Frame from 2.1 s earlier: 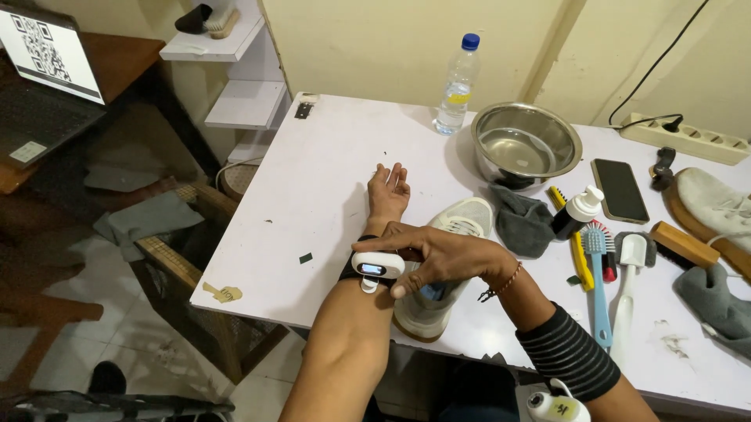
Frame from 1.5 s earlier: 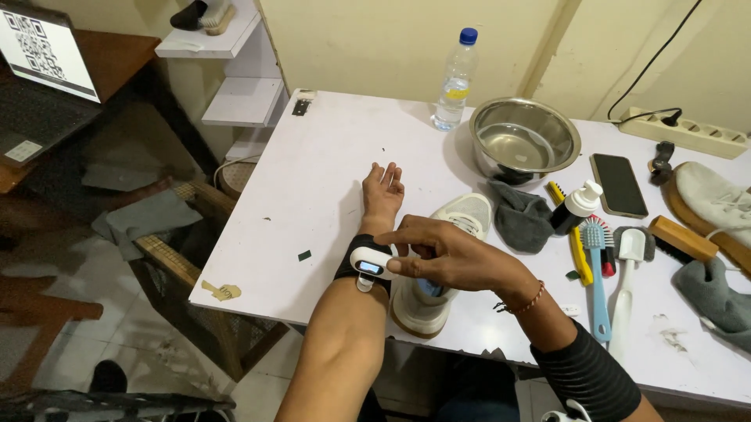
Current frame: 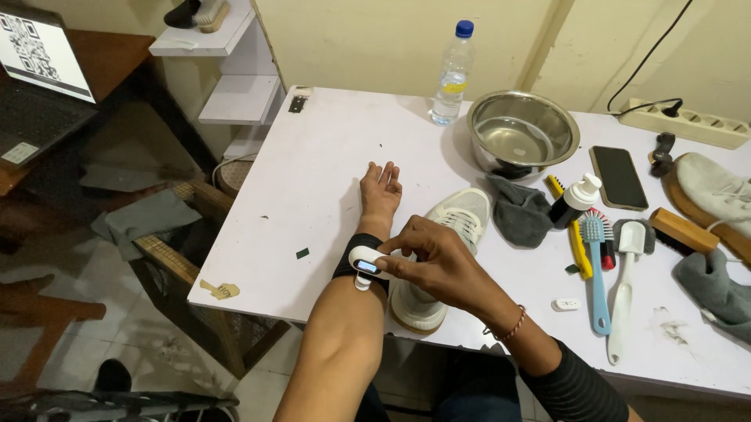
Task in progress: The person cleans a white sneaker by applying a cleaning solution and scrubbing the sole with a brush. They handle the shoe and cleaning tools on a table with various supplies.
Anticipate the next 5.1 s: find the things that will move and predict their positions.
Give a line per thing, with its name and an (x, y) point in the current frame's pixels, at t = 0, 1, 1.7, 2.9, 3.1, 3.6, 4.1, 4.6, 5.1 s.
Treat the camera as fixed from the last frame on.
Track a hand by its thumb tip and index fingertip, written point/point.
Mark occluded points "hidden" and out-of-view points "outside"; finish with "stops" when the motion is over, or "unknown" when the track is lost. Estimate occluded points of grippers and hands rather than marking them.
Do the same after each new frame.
white and grey mesh sneaker: (440, 260) (440, 260) (440, 260) (440, 260) (440, 260) (440, 260) (451, 242) (453, 239) (488, 173)
left hand: (371, 162)/(380, 170) (371, 165)/(381, 172) (374, 162)/(383, 169) (400, 150)/(411, 159) (394, 148)/(413, 162) (440, 210)/(452, 216) (413, 199)/(440, 217) (412, 193)/(428, 214) (426, 159)/(465, 155)
right hand: (380, 266)/(378, 253) (384, 268)/(382, 254) (389, 246)/(387, 232) (544, 116)/(528, 117) (556, 130)/(537, 132) (581, 179)/(562, 181) (572, 191)/(555, 195) (559, 197)/(547, 201) (563, 195)/(549, 200)

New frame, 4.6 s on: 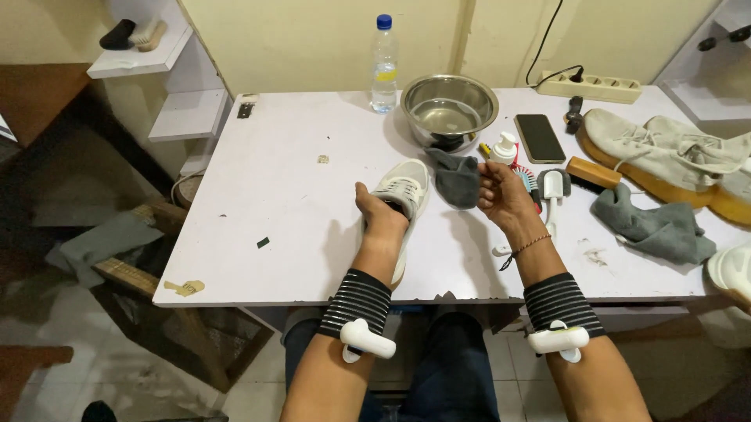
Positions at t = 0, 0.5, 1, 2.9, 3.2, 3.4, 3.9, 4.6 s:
white and grey mesh sneaker: (397, 209) (412, 142) (383, 96) (418, 147) (411, 152) (402, 153) (399, 152) (374, 139)
white brush with grey head: (553, 211) (553, 211) (553, 211) (553, 211) (561, 219) (573, 217) (581, 155) (404, 133)
left hand: (352, 171)/(376, 193) (358, 137)/(396, 132) (309, 126)/(358, 107) (343, 168)/(388, 155) (338, 171)/(383, 155) (332, 173)/(376, 157) (333, 173)/(379, 153) (317, 157)/(356, 136)
right hand: (486, 161)/(477, 166) (488, 158)/(478, 165) (484, 154)/(474, 162) (549, 219)/(564, 231) (553, 221)/(565, 236) (575, 215)/(581, 236) (587, 162)/(590, 153) (426, 164)/(421, 162)

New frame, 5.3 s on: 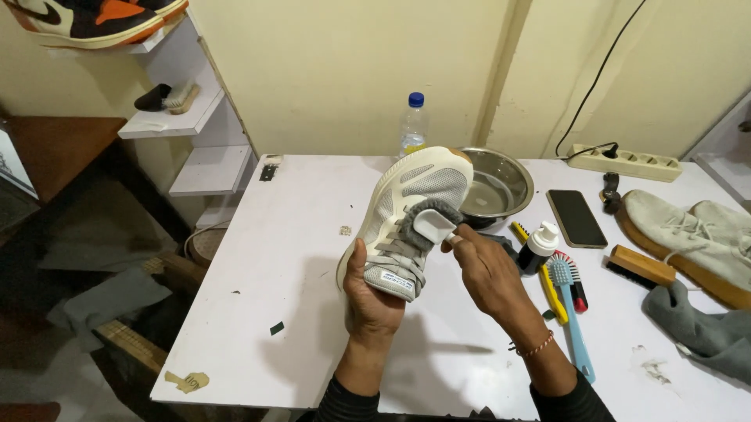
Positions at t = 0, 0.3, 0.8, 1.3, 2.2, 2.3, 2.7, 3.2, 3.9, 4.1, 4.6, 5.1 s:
white and grey mesh sneaker: (405, 223) (405, 207) (419, 212) (377, 227) (379, 216) (379, 214) (392, 220) (411, 223) stops
white brush with grey head: (465, 249) (465, 221) (488, 223) (496, 279) (464, 277) (464, 273) (451, 264) stops
dark foam bottle with white pump: (537, 249) (537, 249) (537, 249) (537, 249) (537, 249) (537, 249) (537, 249) (538, 248) (543, 246) (518, 251) (449, 264) (436, 257)
left hand: (357, 237)/(391, 223) (358, 222)/(397, 206) (360, 228)/(400, 206) (320, 245)/(359, 221) (318, 227)/(362, 208) (318, 229)/(361, 209) (335, 231)/(372, 213) (356, 230)/(394, 212) (351, 233)/(392, 222) (346, 234)/(391, 222) (337, 232)/(394, 223) (407, 256)/(404, 235)
right hand: (456, 235)/(447, 251) (438, 218)/(454, 247) (446, 229)/(466, 264) (442, 254)/(472, 282) (414, 264)/(446, 285) (414, 265)/(444, 286) (446, 255)/(461, 262) (521, 256)/(556, 226) (526, 245)/(555, 233) (499, 258)/(532, 217) (434, 274)/(442, 230) (421, 265)/(429, 223)

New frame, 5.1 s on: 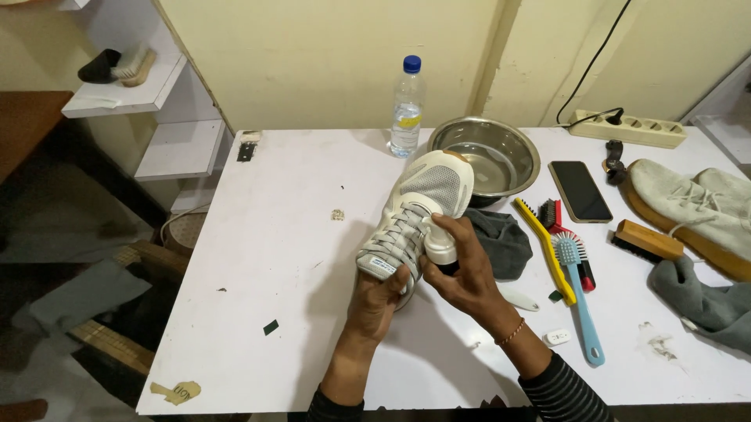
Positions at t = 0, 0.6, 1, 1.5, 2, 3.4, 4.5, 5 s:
white and grey mesh sneaker: (415, 219) (397, 221) (378, 216) (347, 228) (343, 246) (367, 220) (359, 237) (339, 237)
dark foam bottle with white pump: (441, 249) (440, 254) (422, 263) (414, 267) (413, 274) (425, 277) (458, 265) (446, 228)
left hand: (413, 255)/(408, 229) (382, 235)/(378, 221) (403, 256)/(384, 230) (412, 283)/(393, 294) (406, 315)/(396, 271) (423, 293)/(408, 294) (403, 302)/(392, 278) (387, 304)/(372, 294)
right hand: (425, 258)/(434, 213) (425, 264)/(433, 213) (406, 271)/(413, 222) (400, 278)/(409, 232) (403, 293)/(396, 245) (415, 290)/(410, 259) (440, 265)/(459, 220) (425, 226)/(446, 204)

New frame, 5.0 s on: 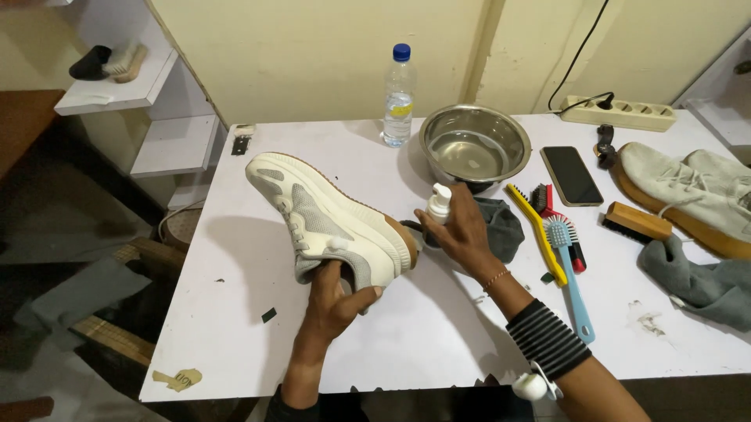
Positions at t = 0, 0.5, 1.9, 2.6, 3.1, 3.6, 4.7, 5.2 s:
white and grey mesh sneaker: (332, 225) (343, 234) (361, 222) (365, 198) (364, 198) (363, 198) (356, 219) (361, 221)
dark foam bottle with white pump: (438, 215) (431, 233) (462, 223) (437, 262) (440, 269) (438, 268) (466, 216) (456, 216)
left hand: (380, 289)/(366, 280) (372, 304)/(354, 289) (394, 290)/(379, 284) (408, 283)/(406, 261) (416, 282)/(410, 256) (419, 282)/(408, 263) (392, 294)/(380, 268) (394, 296)/(383, 265)
right hand: (418, 214)/(438, 192) (412, 234)/(427, 214) (443, 241)/(463, 184) (424, 275)/(418, 231) (429, 275)/(425, 250) (425, 280)/(423, 248) (447, 217)/(472, 193) (446, 221)/(476, 194)

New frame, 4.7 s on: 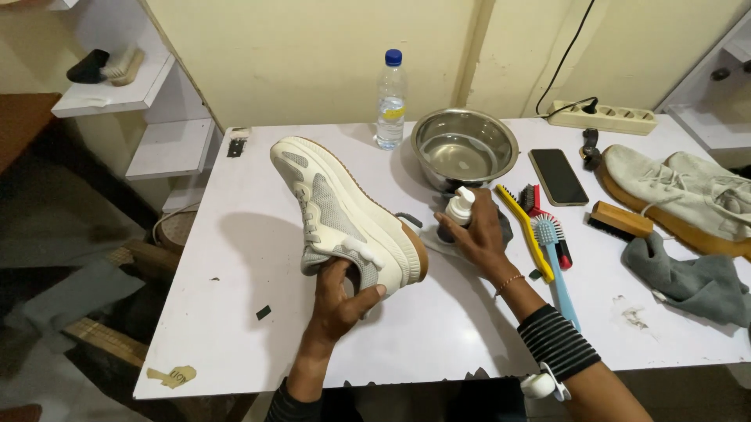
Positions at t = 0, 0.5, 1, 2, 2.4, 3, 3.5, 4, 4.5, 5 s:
white and grey mesh sneaker: (349, 217) (354, 219) (366, 218) (399, 133) (413, 138) (389, 147) (366, 143) (356, 152) (352, 180) (352, 204)
white brush with grey head: (452, 246) (452, 246) (452, 246) (452, 246) (452, 246) (452, 246) (452, 246) (452, 246) (452, 246) (445, 265)
left hand: (384, 289)/(372, 264) (386, 291)/(375, 262) (399, 299)/(389, 275) (319, 202)/(368, 165) (311, 177)/(390, 156) (310, 183)/(361, 120) (303, 179)/(344, 114) (297, 193)/(329, 132) (284, 211)/(314, 170) (289, 222)/(317, 189)
right hand: (438, 215)/(462, 192) (437, 220)/(466, 193) (439, 232)/(399, 234) (463, 167)/(417, 167) (485, 173)/(436, 168) (463, 193)/(426, 171) (443, 191)/(405, 169) (446, 199)/(412, 233) (448, 272)/(452, 253) (460, 273)/(457, 259)

